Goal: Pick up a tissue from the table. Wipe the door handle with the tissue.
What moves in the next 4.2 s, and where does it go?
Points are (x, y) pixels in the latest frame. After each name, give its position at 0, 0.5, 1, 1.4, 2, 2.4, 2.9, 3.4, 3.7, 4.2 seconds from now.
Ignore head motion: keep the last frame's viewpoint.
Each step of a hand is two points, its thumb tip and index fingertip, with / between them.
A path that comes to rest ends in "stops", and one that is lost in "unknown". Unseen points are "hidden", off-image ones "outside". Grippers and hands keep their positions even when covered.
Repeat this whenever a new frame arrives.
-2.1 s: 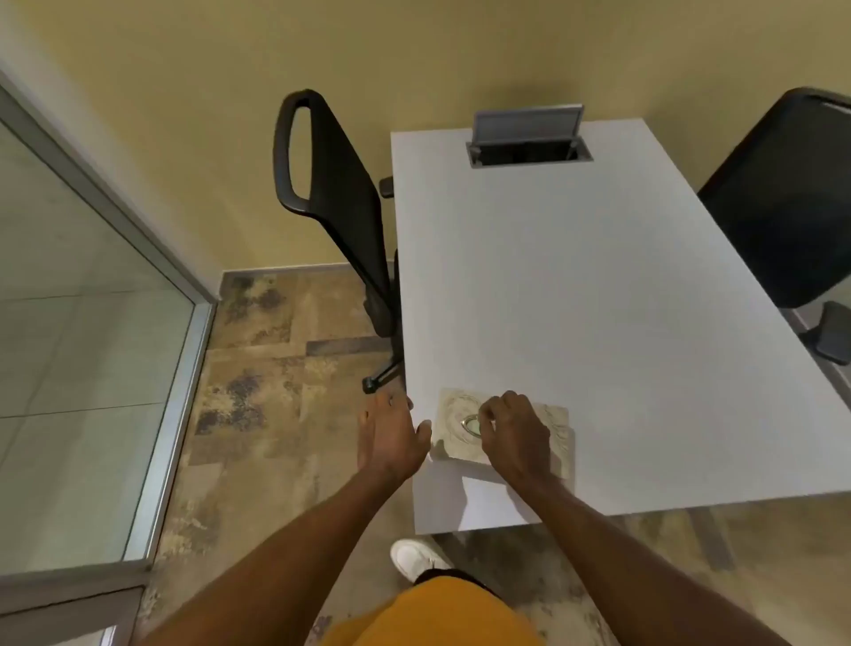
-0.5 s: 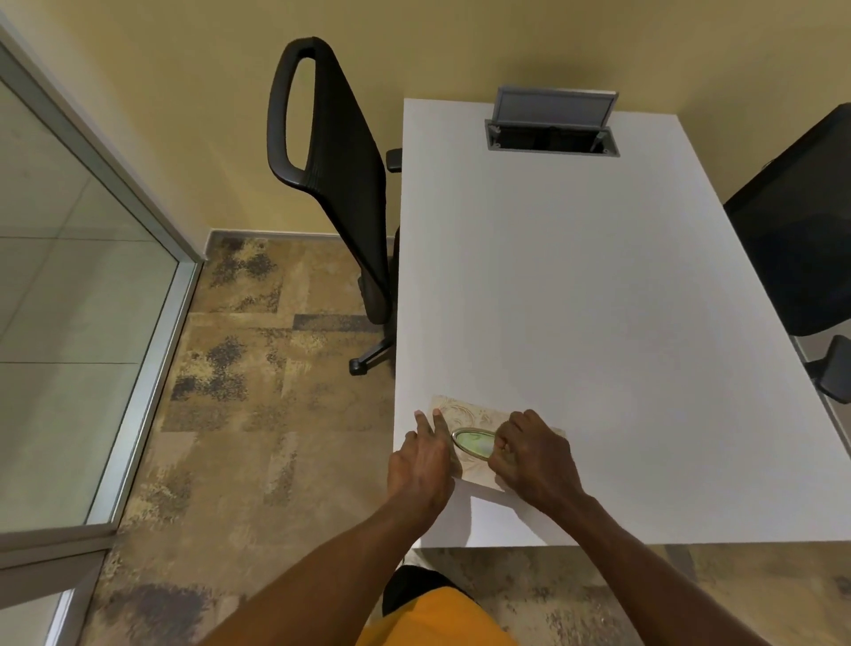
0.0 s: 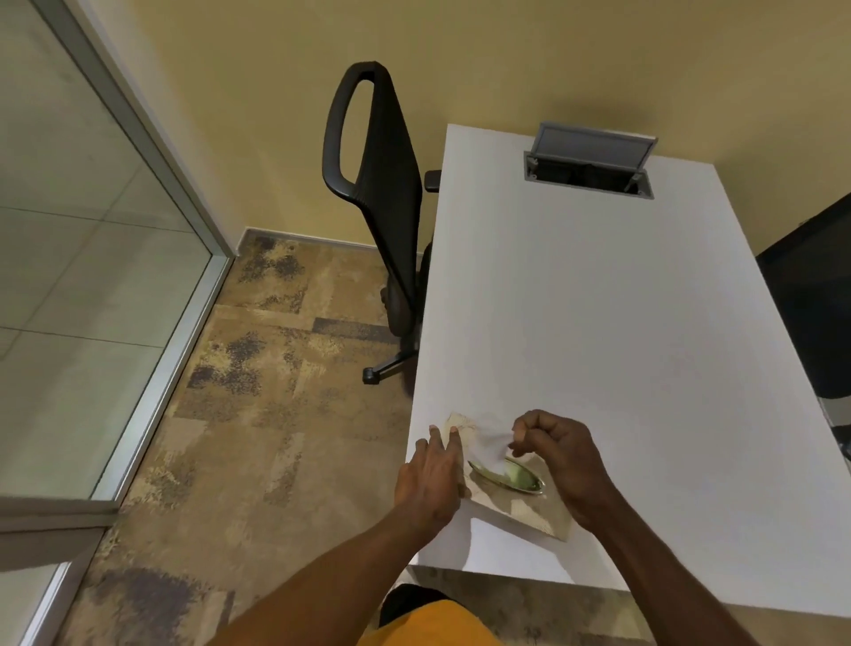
white paper tissue: (493, 444) (383, 430) (202, 486) outside outside outside outside outside outside outside
left hand: (457, 486)/(448, 425) (354, 422)/(378, 427) (176, 485)/(189, 497) (2, 558)/outside outside outside outside unknown
right hand: (518, 438)/(516, 445) (414, 413)/(406, 423) (229, 447)/(224, 451) (15, 579)/(16, 577) outside outside outside outside outside outside

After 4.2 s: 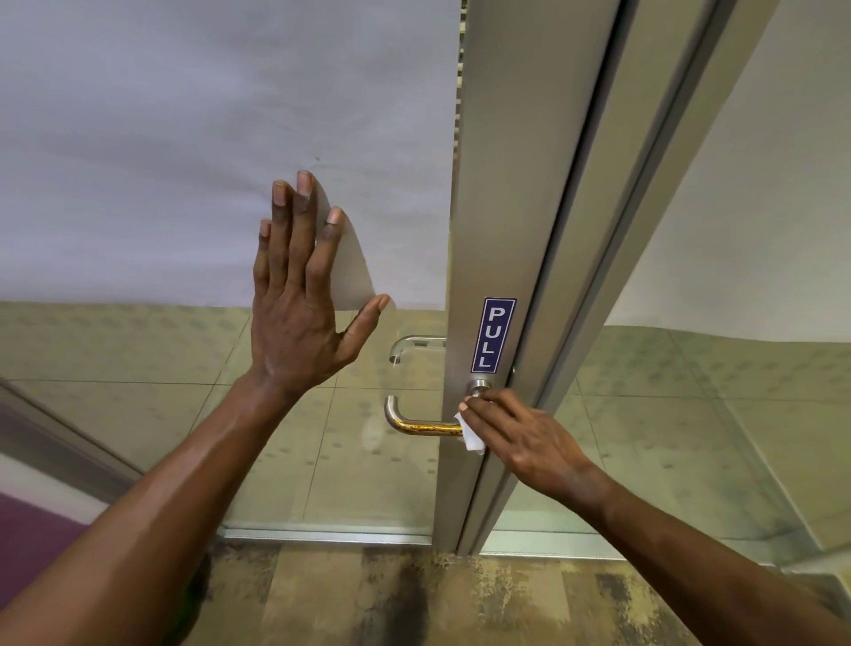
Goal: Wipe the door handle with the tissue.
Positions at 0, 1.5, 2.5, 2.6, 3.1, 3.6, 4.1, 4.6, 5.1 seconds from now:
white paper tissue: (471, 432) (359, 425) (429, 497) (435, 491) (451, 492) (487, 396) (469, 411) (460, 420) (388, 404)
left hand: (376, 285)/(316, 207) (384, 291)/(323, 201) (418, 449)/(410, 465) (437, 474)/(428, 485) (440, 489)/(445, 490) (387, 388)/(381, 390) (377, 324)/(333, 247) (383, 320)/(325, 234) (380, 321)/(327, 234)
right hand: (505, 452)/(474, 406) (381, 434)/(375, 415) (421, 466)/(421, 478) (429, 474)/(427, 476) (465, 472)/(458, 481) (497, 415)/(501, 395) (523, 444)/(472, 401) (506, 441)/(462, 401) (416, 453)/(420, 440)

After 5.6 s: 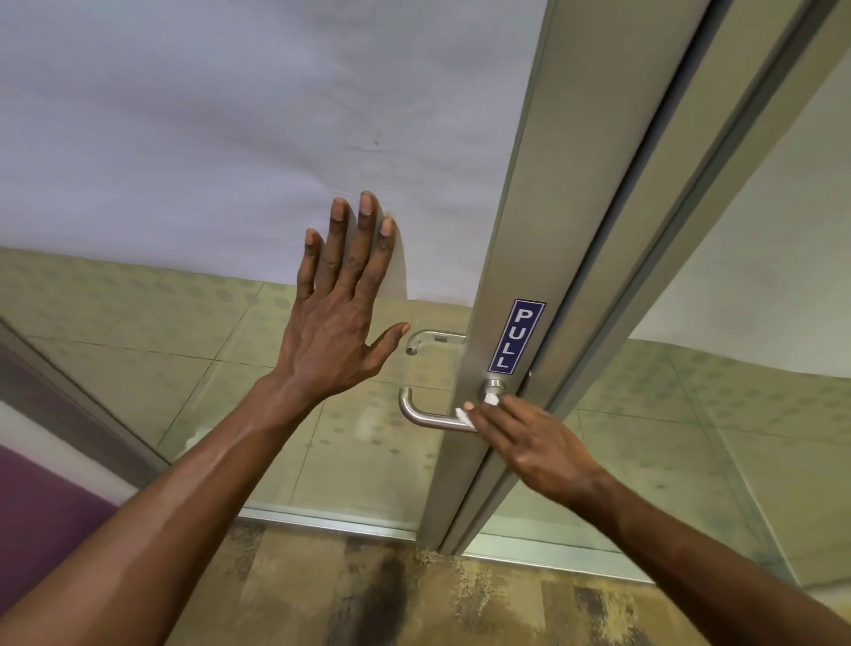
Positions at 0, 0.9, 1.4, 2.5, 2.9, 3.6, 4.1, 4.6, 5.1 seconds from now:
white paper tissue: (469, 414) (411, 404) hidden (492, 418) (474, 419) (500, 395) (502, 393) (471, 408) (470, 407)
right hand: (511, 448)/(477, 399) (435, 437)/(430, 412) (410, 391)/(396, 406) (491, 435)/(506, 406) (483, 435)/(482, 424) (499, 400)/(509, 379) (499, 420)/(505, 386) (479, 423)/(484, 409) (486, 420)/(489, 413)

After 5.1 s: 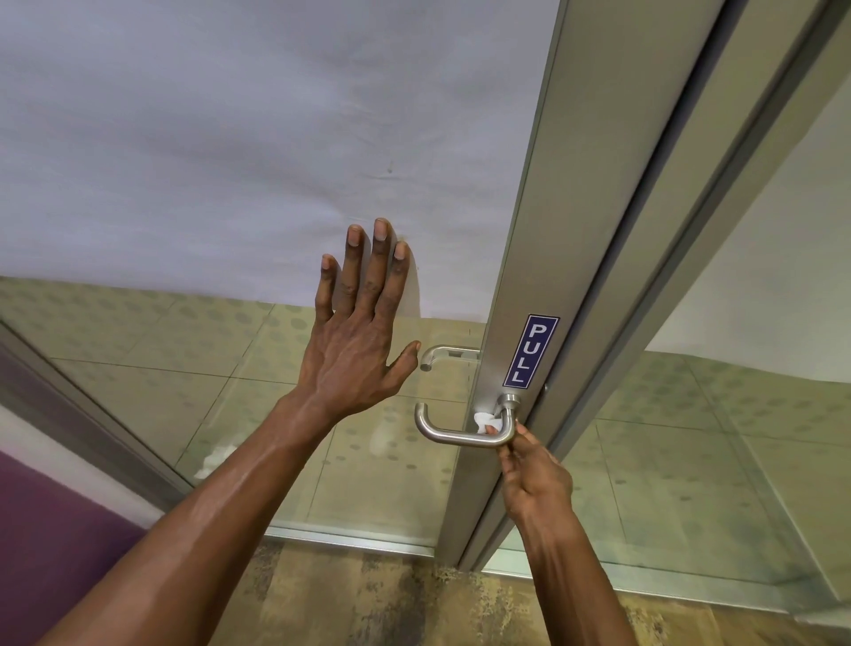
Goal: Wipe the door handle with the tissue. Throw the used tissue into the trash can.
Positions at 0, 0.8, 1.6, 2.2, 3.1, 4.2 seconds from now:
white paper tissue: (487, 422) (512, 393) (516, 398) (520, 401) (470, 420) (384, 524)
left hand: (419, 331)/(384, 240) (428, 331)/(391, 244) (417, 336)/(390, 245) (421, 335)/(388, 244) (418, 333)/(387, 245) (361, 498)/(358, 477)
right hand: (503, 435)/(506, 427) (524, 443)/(517, 404) (478, 418)/(494, 418) (525, 421)/(519, 407) (477, 441)/(475, 423) (387, 530)/(385, 504)

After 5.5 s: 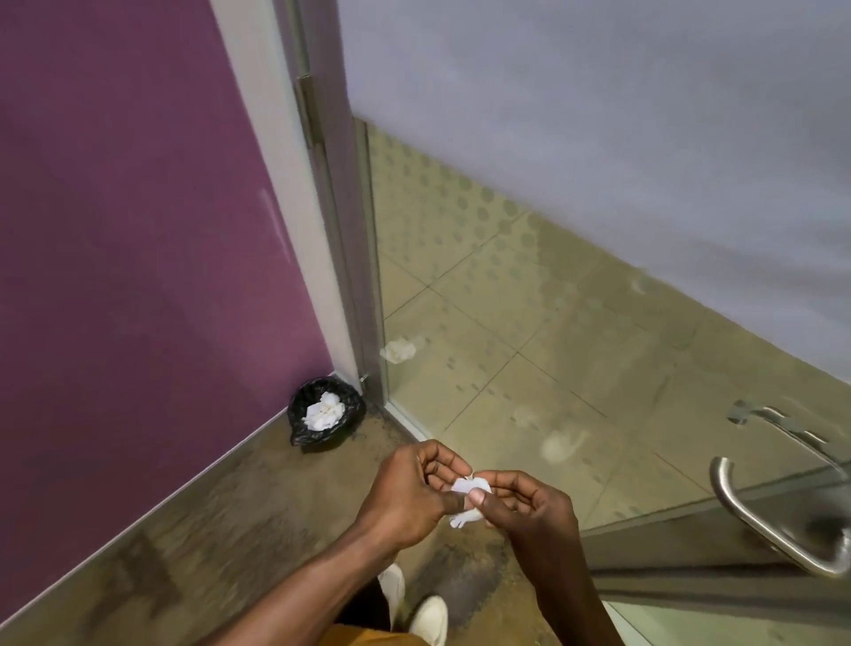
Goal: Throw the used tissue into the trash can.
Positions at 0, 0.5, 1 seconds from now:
white paper tissue: (469, 499) (381, 471) (284, 418)
left hand: (468, 504)/(465, 479) (353, 482)/(343, 478) (227, 431)/(227, 435)
right hand: (475, 495)/(477, 485) (391, 467)/(393, 466) (290, 411)/(292, 411)

